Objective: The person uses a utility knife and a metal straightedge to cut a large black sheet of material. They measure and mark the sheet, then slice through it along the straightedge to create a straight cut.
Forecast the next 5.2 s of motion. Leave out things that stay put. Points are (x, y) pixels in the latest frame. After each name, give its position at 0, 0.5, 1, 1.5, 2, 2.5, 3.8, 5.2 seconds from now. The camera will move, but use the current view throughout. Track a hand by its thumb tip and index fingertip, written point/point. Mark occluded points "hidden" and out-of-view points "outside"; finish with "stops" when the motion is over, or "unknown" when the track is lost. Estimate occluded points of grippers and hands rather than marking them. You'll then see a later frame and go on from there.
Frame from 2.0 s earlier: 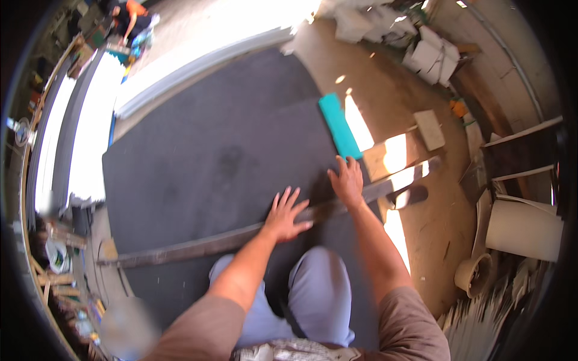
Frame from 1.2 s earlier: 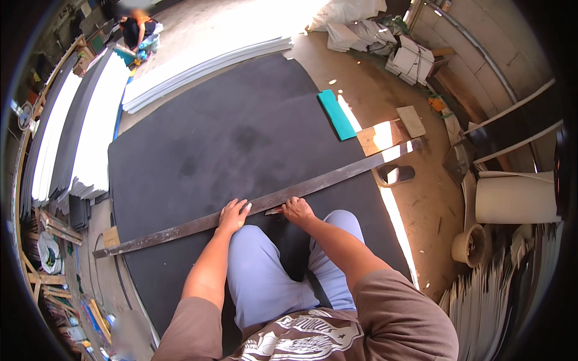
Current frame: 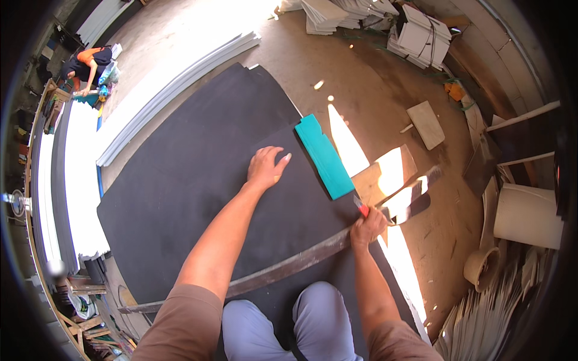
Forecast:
red utility knife: (363, 209) (359, 219) (342, 204) (340, 202) (337, 200) (332, 202) (340, 200) (337, 198)
left hand: (289, 156)/(280, 149) (307, 126)/(302, 121) (310, 126)/(306, 119) (308, 125)/(306, 120) (305, 124)/(303, 120) (338, 166)/(332, 162) (339, 181)/(324, 165) (337, 179)/(323, 164)
right hand: (367, 216)/(369, 208) (361, 221)/(366, 210) (333, 209)/(358, 190) (333, 206)/(354, 187) (330, 204)/(351, 187) (325, 204)/(346, 188) (338, 199)/(324, 203) (336, 195)/(323, 201)

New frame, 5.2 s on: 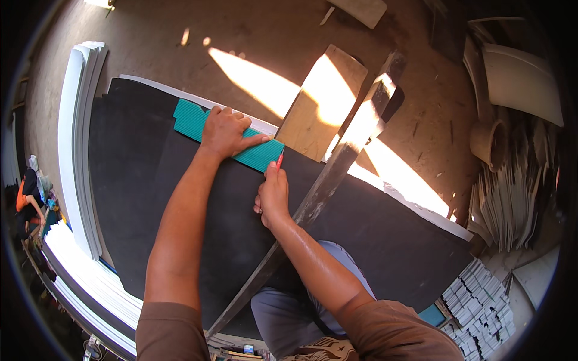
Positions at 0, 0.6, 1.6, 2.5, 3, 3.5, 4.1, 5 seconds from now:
red utility knife: (279, 162) (282, 192) (206, 277) (204, 291) (196, 307) (161, 297) (160, 293) (156, 289)
teal ribbed template strip: (228, 136) (221, 156) (207, 284) (196, 289) (174, 301) (177, 304) (179, 299) (177, 298)
left hand: (266, 138)/(241, 130) (251, 158)/(241, 128) (234, 309)/(227, 311) (242, 309)/(235, 311) (193, 316)/(190, 315) (198, 309)/(200, 306) (191, 312)/(190, 308) (187, 310)/(178, 299)
right hand: (274, 161)/(265, 174) (266, 195)/(275, 191) (218, 278)/(198, 275) (206, 289)/(193, 291) (190, 303)/(190, 308) (168, 300)/(151, 293) (166, 297)/(154, 288) (162, 294)/(153, 285)

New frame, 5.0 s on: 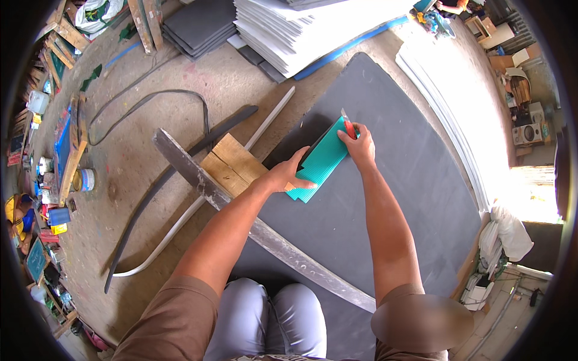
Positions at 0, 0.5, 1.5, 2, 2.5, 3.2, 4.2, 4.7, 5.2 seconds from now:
red utility knife: (350, 128) (349, 129) (351, 124) (358, 149) (294, 204) (289, 196) stops
left hand: (316, 188)/(306, 149) (315, 193)/(304, 146) (324, 179)/(304, 147) (319, 169)/(301, 161) (318, 165)/(303, 154) (317, 165)/(304, 153) (320, 165)/(305, 156) (318, 164)/(303, 155) (319, 165)/(302, 146)
right hand: (339, 132)/(354, 125) (337, 132)/(352, 125) (339, 129)/(348, 123) (349, 156)/(356, 142) (299, 214)/(299, 199) (297, 213)/(296, 193) (303, 212)/(297, 191) (296, 211)/(294, 191) (299, 214)/(299, 196)

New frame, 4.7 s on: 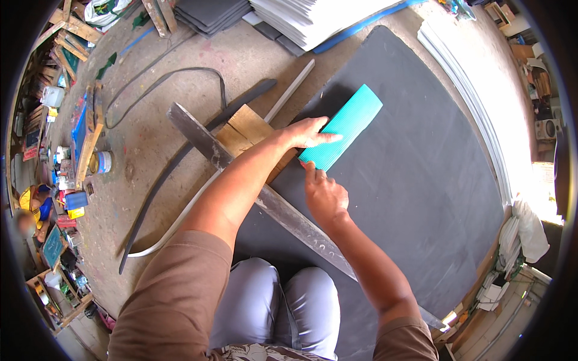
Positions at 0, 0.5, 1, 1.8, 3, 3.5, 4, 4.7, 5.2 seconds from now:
long metal straightedge: (287, 217) (287, 217) (287, 217) (287, 217) (287, 217) (356, 266) (337, 263) stops
red utility knife: (305, 166) (308, 169) (362, 220) (389, 317) hidden (354, 346) stops
teal ribbed template strip: (343, 129) (342, 129) (352, 134) (335, 223) (396, 342) (379, 333) (382, 340) stops
left hand: (340, 138)/(325, 129) (341, 138)/(323, 120) (339, 168)/(323, 135) (303, 213)/(295, 198) (377, 341)/(383, 328) (328, 232)/(313, 215) (264, 176)/(237, 160) (283, 188)/(249, 160) (283, 191)/(248, 161)
right hand: (316, 186)/(314, 166) (319, 190)/(319, 170) (362, 226)/(366, 212) (380, 309)/(384, 309) (391, 323)/(395, 324) (376, 322)/(393, 328) (380, 292)/(404, 281) stops

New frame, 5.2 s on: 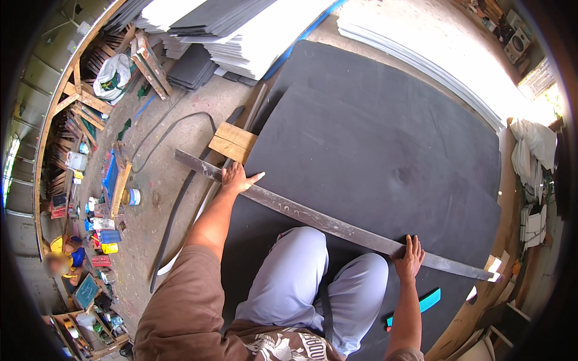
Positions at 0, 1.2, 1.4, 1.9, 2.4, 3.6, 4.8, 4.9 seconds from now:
long metal straightedge: (318, 219) (354, 248) (354, 256) (345, 279) (357, 275) (342, 280) stops
left hand: (264, 175)/(238, 164) (244, 152)/(224, 161) (234, 147)/(218, 161) (234, 142)/(222, 140) (266, 134)/(251, 132) (252, 136)/(238, 136) (238, 141)/(225, 141) (236, 142)/(223, 142)
right hand: (394, 259)/(410, 236) (452, 257)/(460, 257) (466, 261)/(472, 262) (477, 269)/(478, 281) (476, 265)/(481, 275) (477, 265)/(479, 271) stops

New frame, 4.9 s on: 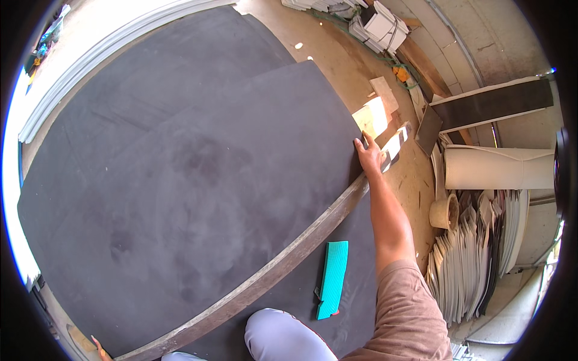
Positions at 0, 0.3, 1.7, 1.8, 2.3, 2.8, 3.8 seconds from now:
long metal straightedge: (264, 280) (264, 279) (178, 331) (179, 328) (165, 316) (143, 294) (203, 255)
left hand: (90, 325)/(91, 329) (91, 326)/(92, 331) (111, 333)/(104, 342) (115, 336)/(103, 341) (136, 348)/(115, 341) (120, 325)/(96, 315) (116, 328)/(90, 318)
right hand: (355, 140)/(365, 132) (356, 140)/(366, 132) (277, 255)/(271, 232) (284, 268)/(270, 242) (288, 232)/(271, 216) (277, 213)/(258, 189) (270, 221)/(269, 190)

